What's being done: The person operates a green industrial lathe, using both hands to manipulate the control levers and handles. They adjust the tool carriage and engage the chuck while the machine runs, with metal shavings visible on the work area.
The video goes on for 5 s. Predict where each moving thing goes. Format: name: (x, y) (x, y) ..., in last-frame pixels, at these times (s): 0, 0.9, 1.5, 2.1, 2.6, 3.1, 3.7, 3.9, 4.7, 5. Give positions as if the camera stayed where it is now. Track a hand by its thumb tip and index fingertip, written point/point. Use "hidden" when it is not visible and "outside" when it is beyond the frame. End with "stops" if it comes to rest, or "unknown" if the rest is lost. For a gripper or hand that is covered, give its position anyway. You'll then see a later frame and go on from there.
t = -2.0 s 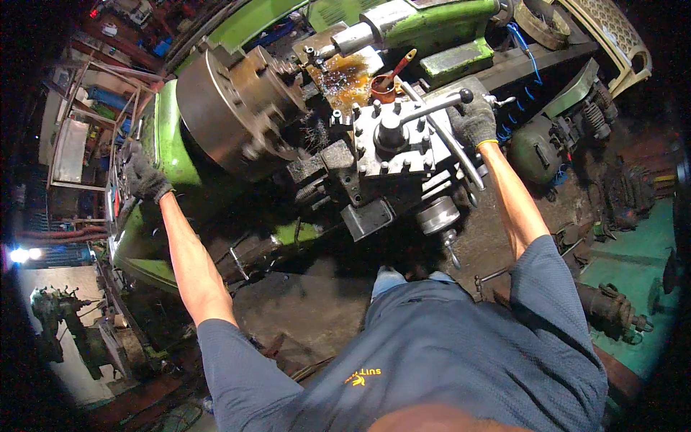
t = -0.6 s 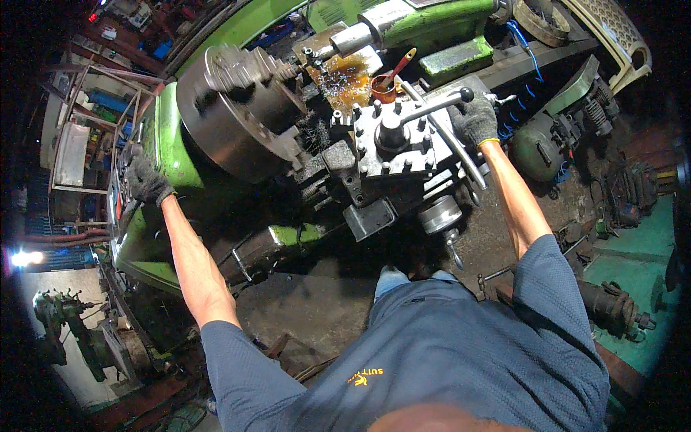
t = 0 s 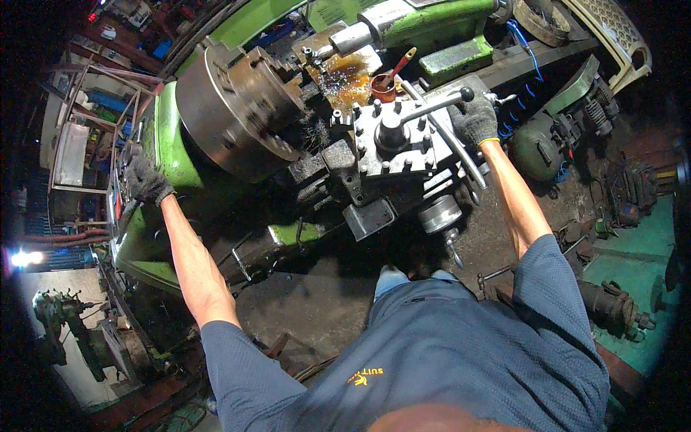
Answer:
thin bent control lever with black knob: (299, 235) (299, 235) (299, 235) (295, 230) (294, 231) (296, 231) (319, 248) stops
left hand: (139, 161)/(136, 159) (138, 160)/(137, 157) (299, 256)/(315, 252) (302, 236)/(302, 239) (303, 237)/(304, 242) (305, 237)/(304, 243) (339, 259)/(337, 262) (339, 259)/(336, 261) (204, 192)/(198, 180) (172, 150)/(171, 137)

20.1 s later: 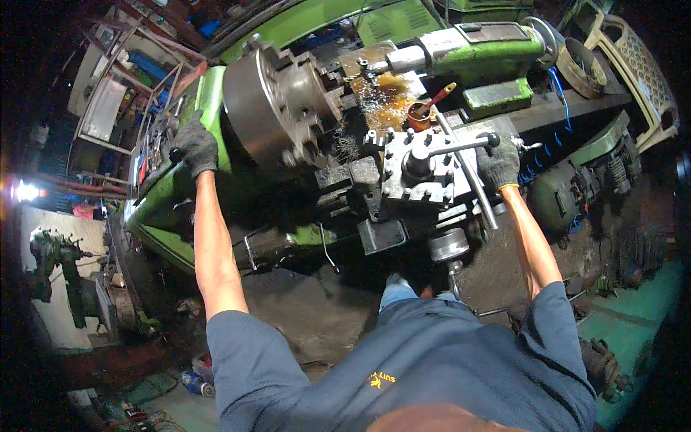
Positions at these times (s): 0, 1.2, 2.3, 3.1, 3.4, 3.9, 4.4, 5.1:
left hand: (200, 127)/(200, 112) (516, 151)/(509, 147) (517, 144)/(509, 138) (520, 144)/(514, 139) (514, 149)/(511, 140) (511, 149)/(508, 142) (509, 144)/(506, 138) (497, 162)/(493, 138)
right hand: (480, 146)/(485, 140) (478, 163)/(479, 155) (484, 177)/(484, 169) (487, 196)/(487, 187) (492, 207)/(493, 197) (491, 209)/(491, 199) (524, 114)/(525, 108) (552, 46)/(558, 39)

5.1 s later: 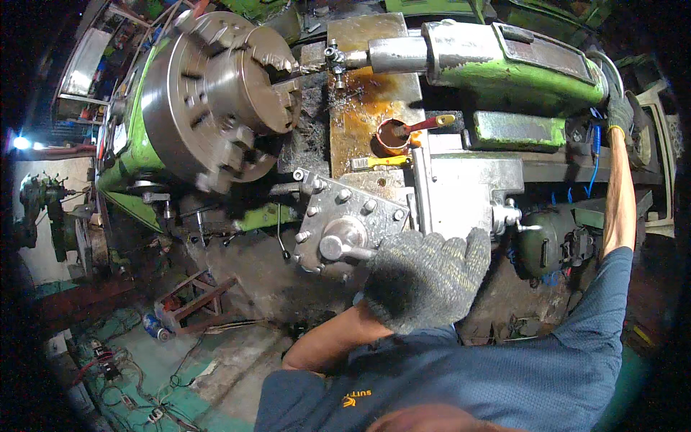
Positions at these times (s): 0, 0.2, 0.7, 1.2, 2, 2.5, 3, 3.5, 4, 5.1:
green lathe tailstock with handwheel: (507, 71) (515, 74) (525, 73) (576, 91) stops
blue air blow gun with coiled hose: (596, 132) (596, 132) (596, 132) (596, 132) (618, 173) (503, 79) (429, 60) (407, 57) (411, 52) (356, 56)
left hand: (455, 272)/(468, 234) (457, 282)/(475, 240) (449, 276)/(461, 245) (437, 239)/(443, 223) (451, 230)/(448, 211) (449, 203)/(442, 192) (449, 201)/(445, 187) (444, 204)/(444, 190) (447, 206)/(444, 196) (430, 218)/(429, 200)
right hand: (605, 89)/(614, 83) (618, 95)/(626, 99) (614, 83)/(619, 90) (597, 132)/(609, 125) (602, 172)/(611, 159) (514, 111)/(508, 84) (454, 89)/(452, 67) (443, 82)/(438, 67) (438, 79)/(441, 63) (380, 83)/(389, 79)

